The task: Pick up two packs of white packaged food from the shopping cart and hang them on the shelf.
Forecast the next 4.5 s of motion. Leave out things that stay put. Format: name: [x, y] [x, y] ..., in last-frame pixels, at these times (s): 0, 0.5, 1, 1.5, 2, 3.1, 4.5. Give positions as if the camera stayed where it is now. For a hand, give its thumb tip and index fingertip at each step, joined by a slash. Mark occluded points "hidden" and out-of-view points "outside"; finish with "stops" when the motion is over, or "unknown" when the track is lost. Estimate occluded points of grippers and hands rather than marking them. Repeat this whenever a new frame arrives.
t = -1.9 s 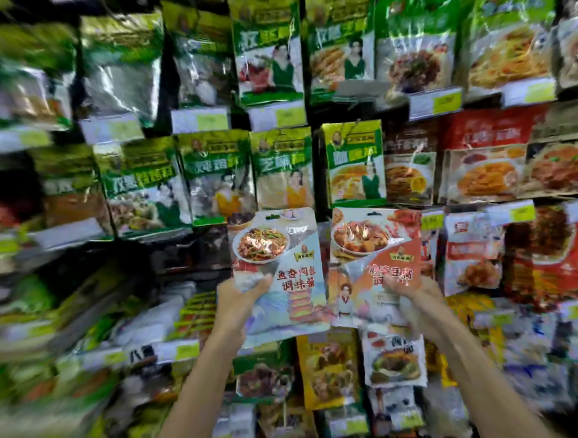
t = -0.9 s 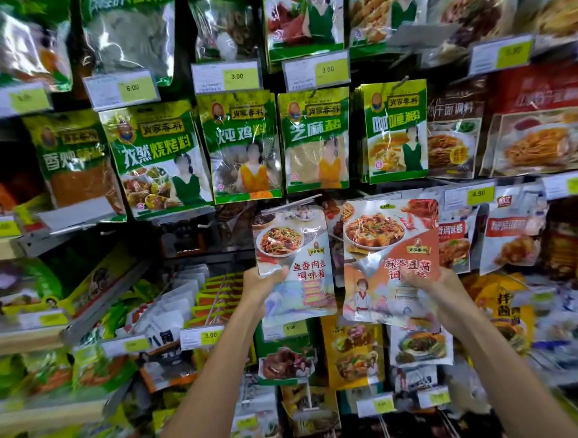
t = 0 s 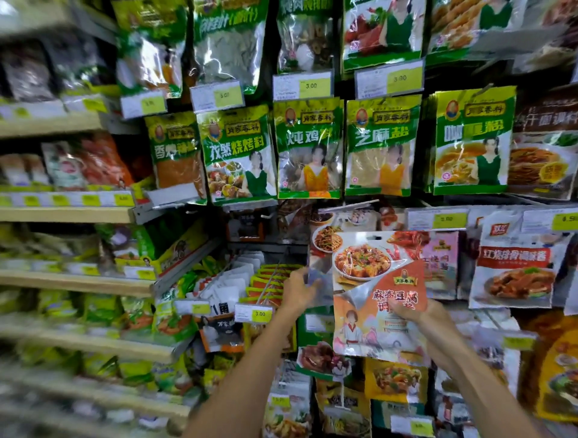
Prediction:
white and blue sauce packet: [324, 255] [337, 254] stops
white and red sauce packet: [379, 296] [280, 283] [244, 252] [250, 251] [265, 241] hidden hidden
left hand: [317, 280]/[317, 283] [216, 205]/[222, 210] [208, 88]/[204, 62] [212, 98]/[209, 82] [213, 100]/[209, 82] [392, 407]/[397, 418] outside
right hand: [386, 301]/[387, 296] [293, 291]/[298, 288] [268, 260]/[271, 260] [271, 259]/[274, 260] [282, 240]/[296, 245] outside outside

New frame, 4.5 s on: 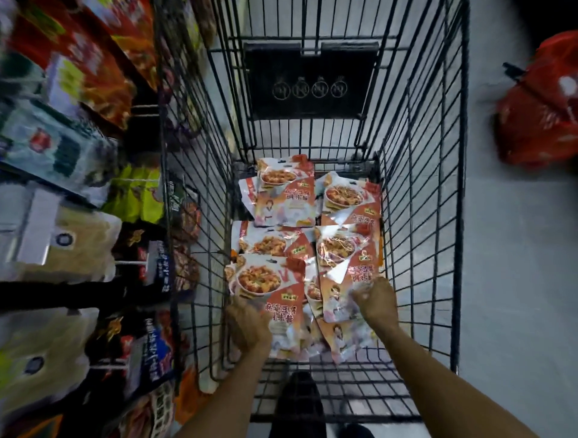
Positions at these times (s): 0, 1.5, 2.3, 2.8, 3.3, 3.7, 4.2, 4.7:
white and red sauce packet: [268, 300] [243, 290] hidden hidden hidden hidden hidden hidden
left hand: [270, 312]/[238, 299] [246, 281]/[224, 305] unknown
right hand: [351, 294]/[366, 289] [355, 273]/[369, 280] unknown

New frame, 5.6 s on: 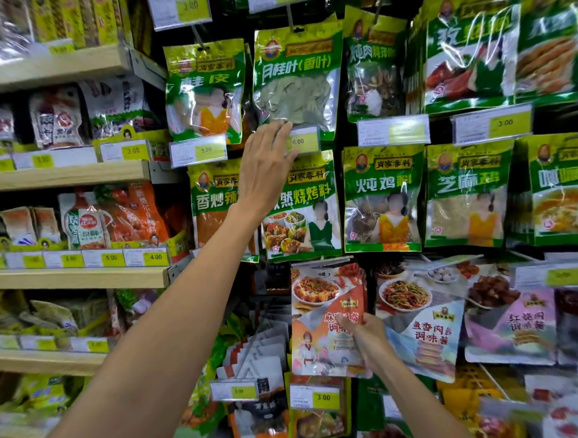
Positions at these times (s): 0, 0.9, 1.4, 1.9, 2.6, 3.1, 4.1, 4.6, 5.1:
white and red sauce packet: [329, 320] [330, 305] stops
left hand: [295, 149]/[282, 124] [293, 149]/[284, 123] [429, 287]/[428, 281] outside outside outside outside outside outside
right hand: [335, 316]/[338, 317] [344, 308]/[360, 299] [499, 370]/[485, 369] outside unknown

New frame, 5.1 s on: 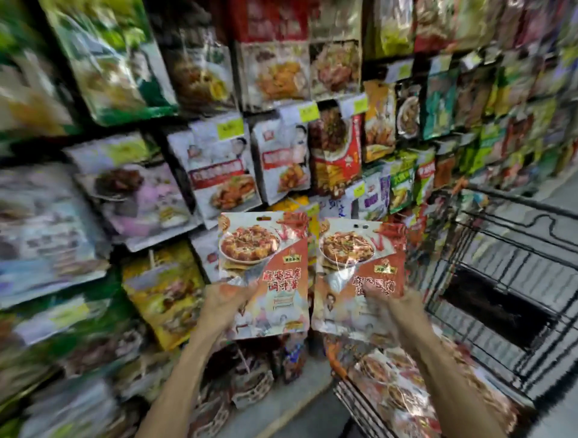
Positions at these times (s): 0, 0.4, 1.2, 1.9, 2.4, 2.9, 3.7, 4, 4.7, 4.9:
white and red sauce packet: [359, 278] [142, 283] outside outside outside hidden hidden hidden hidden hidden
white and red sauce packet: [265, 274] outside outside outside outside outside outside outside outside outside
left hand: [259, 281]/[241, 306] outside outside outside outside unknown
right hand: [364, 286]/[366, 289] [156, 286]/[161, 287] outside outside outside outside outside outside outside outside

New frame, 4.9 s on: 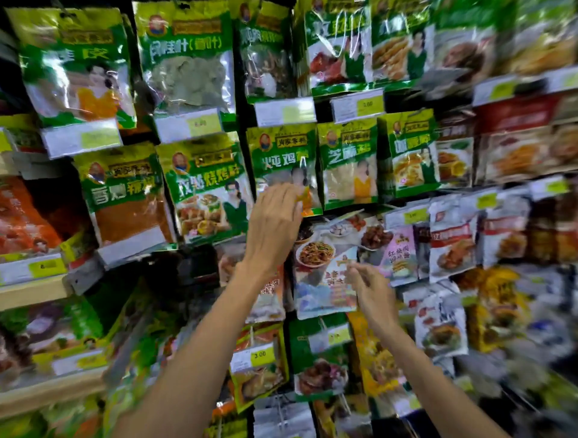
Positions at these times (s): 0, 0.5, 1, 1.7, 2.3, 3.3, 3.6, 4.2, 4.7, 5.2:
white and red sauce packet: hidden hidden outside outside outside outside outside outside [364, 294] [260, 299]
white and red sauce packet: hidden hidden outside outside outside outside outside [521, 303] [280, 307] [166, 320]
left hand: [295, 204]/[294, 192] [525, 379]/[532, 392] outside outside outside outside outside [514, 308]/[501, 328] [279, 308]/[262, 341] [165, 323]/[164, 342]
right hand: [351, 268]/[346, 266] outside outside outside outside outside outside outside [374, 313]/[369, 305] [263, 310]/[267, 302]

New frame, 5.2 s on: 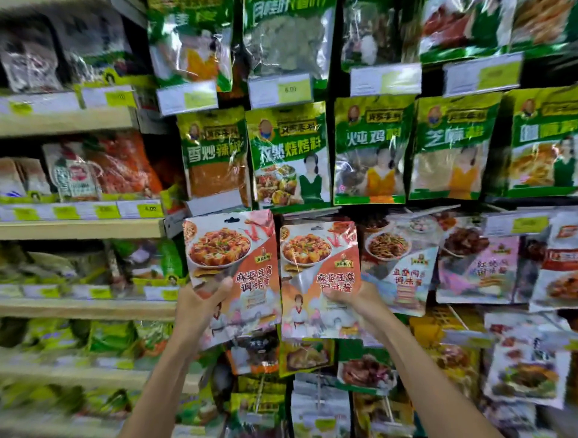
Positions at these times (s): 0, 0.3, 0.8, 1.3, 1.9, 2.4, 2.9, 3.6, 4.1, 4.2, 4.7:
white and red sauce packet: [320, 278] [320, 278] [320, 269] [336, 234] hidden hidden hidden hidden hidden hidden hidden
white and red sauce packet: [233, 276] [235, 280] [248, 282] [298, 287] [319, 276] [323, 275] [320, 268] [315, 266] [315, 266] [315, 266] hidden
left hand: [232, 279]/[229, 295] [233, 284]/[231, 283] [245, 285]/[245, 285] [298, 294]/[296, 293] [230, 174]/[233, 173] [280, 86]/[272, 61] [279, 95]/[273, 71] [302, 132]/[304, 115] [509, 341]/[507, 352] [562, 398]/[560, 418] outside
right hand: [321, 290]/[326, 284] [321, 290]/[325, 284] [323, 278]/[324, 276] [326, 281]/[328, 277] [328, 268]/[330, 267] [331, 267]/[333, 266] [330, 260]/[334, 262] [356, 258]/[363, 249] outside outside outside

